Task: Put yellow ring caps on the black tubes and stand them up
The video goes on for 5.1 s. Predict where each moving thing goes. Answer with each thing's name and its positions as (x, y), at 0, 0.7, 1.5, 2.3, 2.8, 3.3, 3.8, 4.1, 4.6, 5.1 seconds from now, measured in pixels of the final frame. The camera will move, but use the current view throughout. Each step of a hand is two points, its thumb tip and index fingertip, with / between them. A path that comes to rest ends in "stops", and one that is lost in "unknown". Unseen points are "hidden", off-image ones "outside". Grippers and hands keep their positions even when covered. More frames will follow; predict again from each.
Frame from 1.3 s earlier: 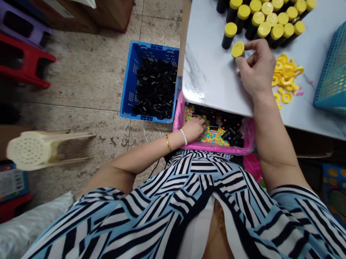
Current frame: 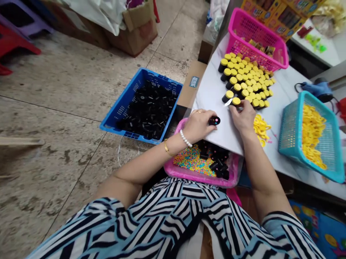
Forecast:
black tube: (214, 121) (216, 127) (215, 128) (216, 128) (216, 129) (216, 130) (216, 130) (216, 130) (217, 132) (215, 129)
yellow ring cap: hidden (256, 133) (228, 132) (221, 127) (220, 127) (219, 128) (219, 128) (219, 128) (220, 131) (219, 128)
left hand: (215, 128)/(215, 119) (217, 131)/(218, 123) (217, 133)/(218, 123) (220, 133)/(219, 126) (219, 133)/(217, 126) (217, 132)/(216, 129) (218, 132)/(215, 129) (217, 133)/(215, 128) (221, 126)/(214, 132) (220, 131)/(223, 123)
right hand: (233, 106)/(238, 104) (249, 129)/(249, 129) (236, 127)/(234, 126) (222, 127)/(227, 130) (221, 127)/(226, 131) (221, 126)/(225, 130) (220, 126)/(225, 131) (221, 127)/(226, 131) (220, 126)/(226, 131) (222, 127)/(224, 129)

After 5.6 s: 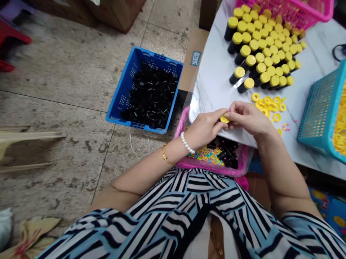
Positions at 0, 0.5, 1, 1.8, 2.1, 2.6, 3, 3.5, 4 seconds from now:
black tube: (222, 122) (218, 121) (213, 95) hidden hidden hidden hidden hidden hidden
yellow ring cap: (224, 119) (221, 119) (217, 91) hidden hidden hidden hidden hidden hidden
black tube: hidden hidden hidden hidden hidden hidden (209, 150) (219, 155) (221, 117)
yellow ring cap: hidden hidden hidden (261, 131) (261, 131) (251, 131) (253, 134) (257, 133) (244, 129)
left hand: (223, 124)/(228, 118) (223, 125)/(223, 122) (221, 102)/(218, 96) (214, 129)/(215, 124) (196, 147)/(202, 142) (207, 149)/(211, 147) (207, 152)/(213, 148) (218, 158)/(225, 150) (221, 123)/(223, 109)
right hand: (221, 116)/(229, 116) (220, 116)/(229, 117) (230, 100)/(240, 98) (258, 134)/(256, 134) (258, 144)/(266, 136) (250, 136)/(256, 129) (252, 137)/(259, 133) (259, 134)/(257, 129) (241, 137)/(242, 126)

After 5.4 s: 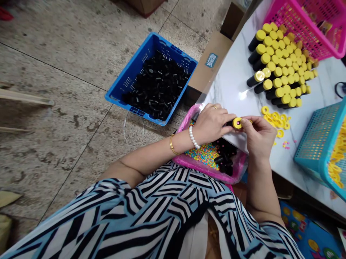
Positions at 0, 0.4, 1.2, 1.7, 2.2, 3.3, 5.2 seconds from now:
black tube: (231, 124) (234, 123) (231, 126) (233, 89) (238, 92) stops
yellow ring cap: (237, 123) (238, 121) (235, 124) (238, 88) (244, 87) stops
yellow ring cap: hidden hidden hidden hidden (274, 144) (274, 144) (263, 139)
left hand: (235, 128)/(234, 121) (240, 116)/(235, 129) (237, 128)/(236, 127) (238, 100)/(232, 96) (200, 140)/(201, 138) (203, 158)/(202, 158) (231, 126)/(232, 115)
right hand: (241, 119)/(242, 120) (241, 117)/(244, 120) (236, 122)/(240, 120) (266, 137)/(261, 136) (275, 156)/(273, 156) (270, 149)/(268, 149) (267, 136)/(269, 137)

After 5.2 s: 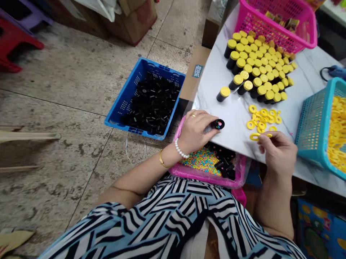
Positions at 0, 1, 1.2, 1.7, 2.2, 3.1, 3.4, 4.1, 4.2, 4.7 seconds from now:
black tube: (217, 124) (219, 127) (217, 127) (217, 128) (214, 95) (227, 81) stops
yellow ring cap: (256, 137) (223, 124) (220, 123) (219, 126) (217, 91) (231, 75) stops
black tube: hidden hidden hidden hidden hidden hidden hidden (201, 156) (201, 158) (193, 154)
yellow ring cap: hidden hidden hidden hidden hidden hidden hidden hidden (262, 115) (204, 155)
left hand: (220, 130)/(219, 119) (220, 118)/(219, 130) (221, 124)/(222, 121) (220, 127)/(218, 122) (218, 101)/(213, 90) (197, 144)/(200, 138) (198, 145)/(199, 135) (197, 159)/(205, 155) (198, 160)/(206, 154) (193, 154)/(193, 153)
right hand: (258, 134)/(261, 135) (221, 116)/(227, 120) (223, 117)/(226, 121) (218, 120)/(223, 121) (222, 117)/(228, 108) (256, 131)/(264, 127) (261, 127)/(262, 124) (254, 122)/(257, 119) (258, 123)/(258, 120) (205, 154)/(205, 154)

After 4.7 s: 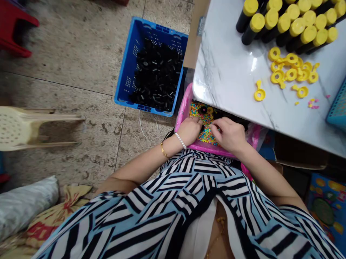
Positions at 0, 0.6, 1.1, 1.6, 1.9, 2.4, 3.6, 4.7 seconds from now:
black tube: (201, 127) (202, 128) (212, 134) (211, 135) (211, 136) (210, 135) (227, 90) (229, 91)
yellow ring cap: (212, 125) (219, 125) (225, 124) (235, 134) (241, 135) (239, 133) (231, 87) (235, 90)
left hand: (201, 126)/(201, 126) (200, 124)/(203, 121) (211, 137)/(216, 136) (210, 133)/(208, 132) (209, 141)/(215, 134) (209, 138)/(215, 134) (230, 93)/(227, 88) (236, 86)/(235, 82)
right hand: (213, 124)/(213, 125) (204, 113)/(205, 111) (222, 126)/(223, 120) (232, 137)/(235, 127) (238, 140)/(241, 128) (235, 140)/(238, 129) (226, 94)/(229, 82) (241, 83)/(237, 84)

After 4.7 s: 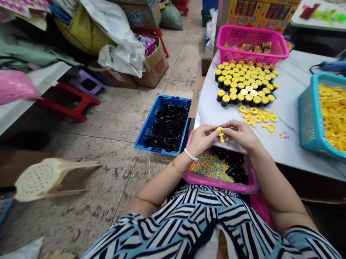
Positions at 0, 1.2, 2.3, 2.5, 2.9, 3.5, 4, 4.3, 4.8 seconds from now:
black tube: (217, 132) (218, 133) (210, 95) hidden hidden hidden hidden hidden hidden
yellow ring cap: (221, 132) (220, 130) (214, 92) hidden hidden hidden hidden hidden hidden
black tube: hidden hidden hidden hidden hidden (213, 162) (216, 160) (224, 133) (222, 129)
yellow ring cap: (241, 130) (241, 130) (241, 130) (241, 130) (241, 130) (241, 130) (241, 127) (241, 125) (230, 128)
left hand: (221, 129)/(221, 127) (218, 134)/(224, 127) (213, 100)/(212, 97) (214, 93)/(218, 87) (209, 155)/(210, 148) (212, 164)/(215, 162) (217, 166)/(223, 156) (223, 139)/(227, 129) (225, 132)/(224, 126)
right hand: (222, 128)/(221, 128) (217, 126)/(222, 124) (240, 134)/(240, 133) (240, 139)/(240, 135) (241, 147)/(240, 144) (238, 153)/(237, 151) (234, 129)/(241, 125) (236, 129)/(238, 119) (230, 125)/(232, 124)

